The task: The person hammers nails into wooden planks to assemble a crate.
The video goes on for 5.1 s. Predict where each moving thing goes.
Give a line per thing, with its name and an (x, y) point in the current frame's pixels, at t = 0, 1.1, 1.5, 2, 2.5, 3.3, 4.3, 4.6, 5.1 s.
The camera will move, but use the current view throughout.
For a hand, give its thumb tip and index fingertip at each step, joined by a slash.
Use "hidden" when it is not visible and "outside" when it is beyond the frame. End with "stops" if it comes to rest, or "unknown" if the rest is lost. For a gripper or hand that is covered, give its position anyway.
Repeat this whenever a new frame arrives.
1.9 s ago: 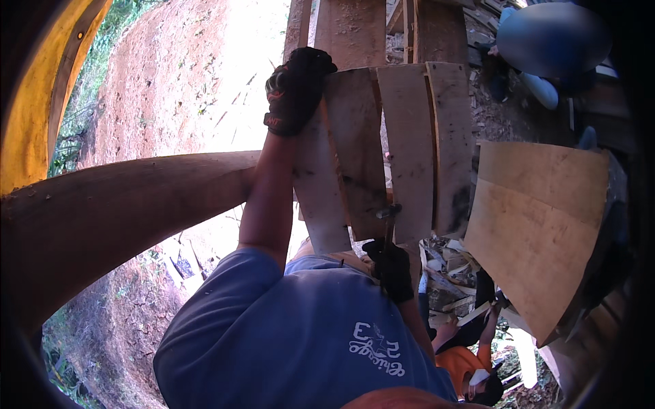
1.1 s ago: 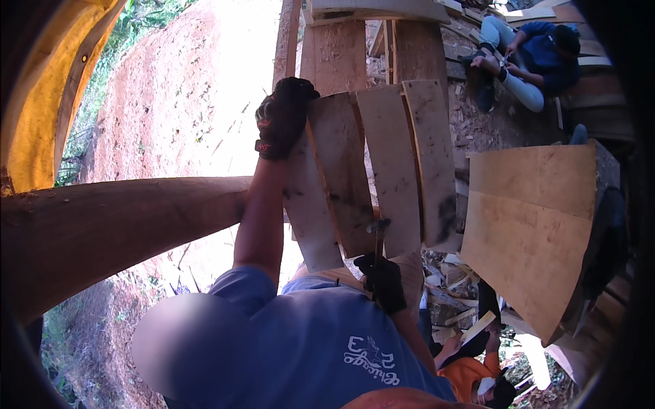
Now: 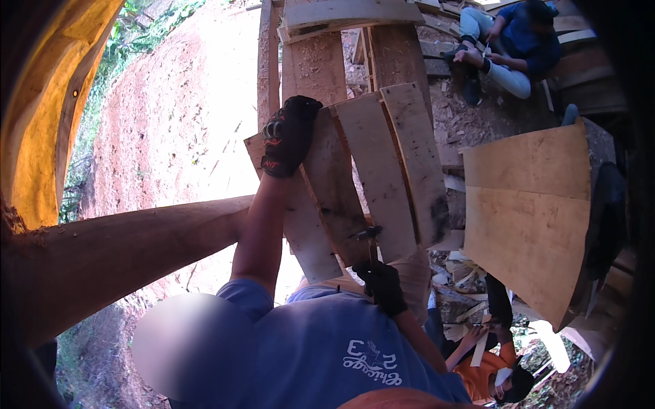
hammer with wooden handle: (370, 246) (369, 244) (369, 244) (368, 245) (365, 245) (384, 238) (358, 127) (350, 127) (349, 132)
pale wooden plank: (378, 174) (379, 175) (379, 175) (379, 175) (378, 173) (382, 172) (376, 137) (375, 129) (375, 132)
left hand: (314, 109)/(314, 106) (315, 106)/(319, 99) (313, 108)/(319, 100) (314, 112)/(319, 102) (310, 116)/(318, 107) (326, 113)/(330, 107) stops
right hand: (360, 271)/(356, 269) (359, 268)/(357, 267) (358, 268)/(357, 267) (358, 268)/(356, 267) (355, 272)/(356, 268) (380, 269)/(379, 259) (372, 159)/(371, 145) (367, 160)/(370, 135) (362, 164)/(364, 140)

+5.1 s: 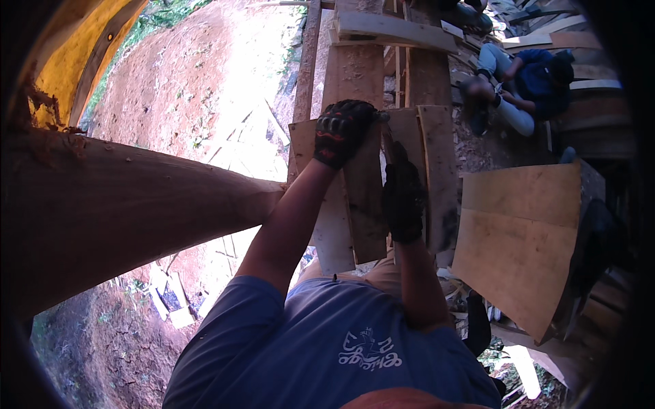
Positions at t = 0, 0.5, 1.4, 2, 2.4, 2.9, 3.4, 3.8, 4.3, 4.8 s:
hammer with wooden handle: (388, 138) (397, 137) (397, 140) (389, 134) (416, 143) (421, 198) (462, 238) (491, 257) (481, 252) (423, 224)
pale wooden plank: (406, 143) (407, 142) (406, 144) (408, 143) (399, 160) (406, 175) (402, 173) (442, 156) (356, 54) (362, 71)
left hand: (370, 117)/(372, 113) (370, 118)/(370, 112) (368, 117)/(370, 111) (369, 119)/(371, 112) (369, 117)/(370, 111) (374, 208)/(376, 184) (405, 258)/(425, 243) (463, 226)/(491, 201) (303, 42)/(307, 38) (334, 93)/(321, 82)
right hand: (394, 169)/(400, 147) (395, 170)/(403, 145) (391, 173)/(401, 150) (395, 170)/(403, 148) (401, 177)/(410, 156) (410, 228)/(417, 217) (440, 258)/(448, 253) (469, 271)/(467, 266) (455, 271)/(456, 266) (399, 258)/(411, 245)

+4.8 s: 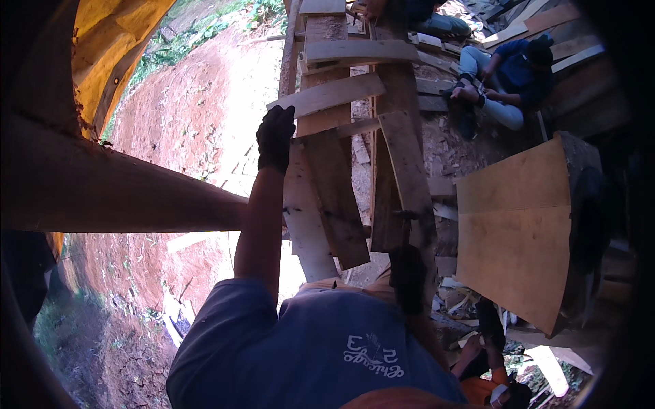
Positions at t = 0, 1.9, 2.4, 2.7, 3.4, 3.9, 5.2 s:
hammer with wooden handle: (406, 229) (372, 162) (355, 149) (378, 149) (351, 146) (374, 170) (362, 152)
left hand: (302, 118)/(293, 110) (345, 152)/(318, 130) (347, 153)/(323, 134) (348, 150)/(321, 133) (349, 149)/(322, 133) (344, 154)/(317, 129) (340, 157)/(313, 135)
right hand: (385, 265)/(396, 251) (374, 197)/(376, 185) (358, 175)/(359, 157) (365, 178)/(369, 161) (363, 178)/(367, 161) (371, 204)/(371, 193) (365, 190)/(366, 177)

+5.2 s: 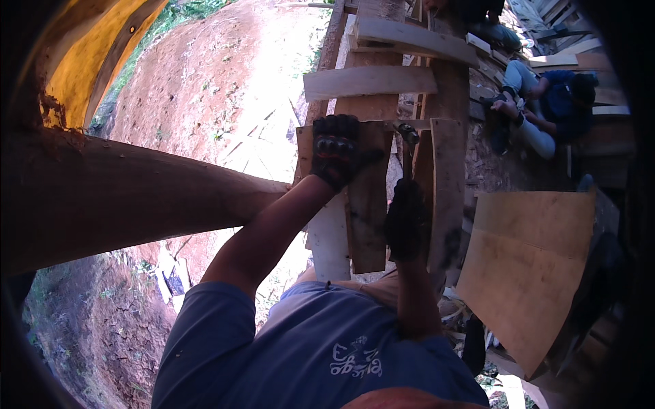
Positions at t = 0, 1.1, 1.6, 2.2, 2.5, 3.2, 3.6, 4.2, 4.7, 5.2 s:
hammer with wooden handle: (407, 153) (429, 162) (398, 151) (436, 177) (435, 168) (440, 170) (439, 170) (407, 186) (407, 178) (409, 178)
right hand: (401, 196)/(405, 182) (400, 202)/(404, 185) (405, 197)/(409, 185) (404, 199)/(408, 188) (405, 197)/(409, 188) (405, 197)/(412, 190) (402, 196)/(409, 188) (388, 221)/(391, 217) stops

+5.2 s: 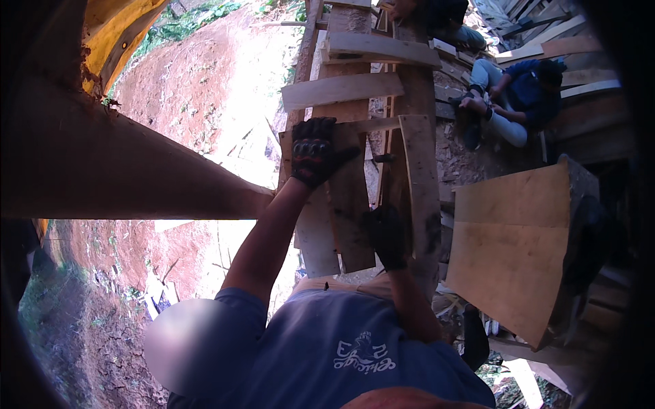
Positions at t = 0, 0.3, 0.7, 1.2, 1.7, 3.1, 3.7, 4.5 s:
hammer with wooden handle: (385, 175) (390, 176) (391, 176) (389, 179) (390, 177) (370, 151) (370, 152) (409, 158)
left hand: (356, 153)/(333, 119) (355, 184)/(333, 143) (348, 268)/(360, 244) (348, 262)/(365, 242) (349, 266)/(365, 246) (352, 260)/(366, 244) stops
right hand: (367, 215)/(373, 214) (370, 216)/(374, 214) (374, 219)/(375, 217) (377, 223)/(376, 219) (377, 220)/(377, 217) (380, 195)/(383, 179) stops

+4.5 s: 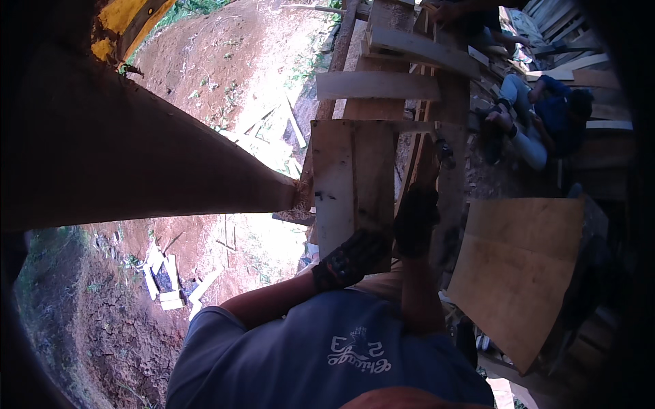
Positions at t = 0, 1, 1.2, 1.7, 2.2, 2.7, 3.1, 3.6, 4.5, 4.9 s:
hammer with wooden handle: (438, 167) (451, 170) (405, 149) (443, 174) (423, 141) (425, 144) (401, 147) (437, 121) (401, 135) (440, 153)
left hand: (368, 259)/(385, 247) (370, 260)/(389, 247) (370, 260)/(389, 247) (368, 261)/(387, 248) (368, 262)/(386, 249) (368, 262)/(388, 248) (369, 263)/(390, 247) (368, 267)/(392, 249) (370, 266)/(394, 253) (378, 272)/(388, 259)
right hand: (407, 200)/(410, 187) (416, 191)/(419, 180) (405, 187)/(407, 177) (408, 188)/(415, 185) (421, 187)/(426, 183) (412, 183)/(413, 176) (407, 176)/(410, 175) (417, 155)/(424, 157) (415, 166)/(418, 165) (421, 190)/(423, 181)

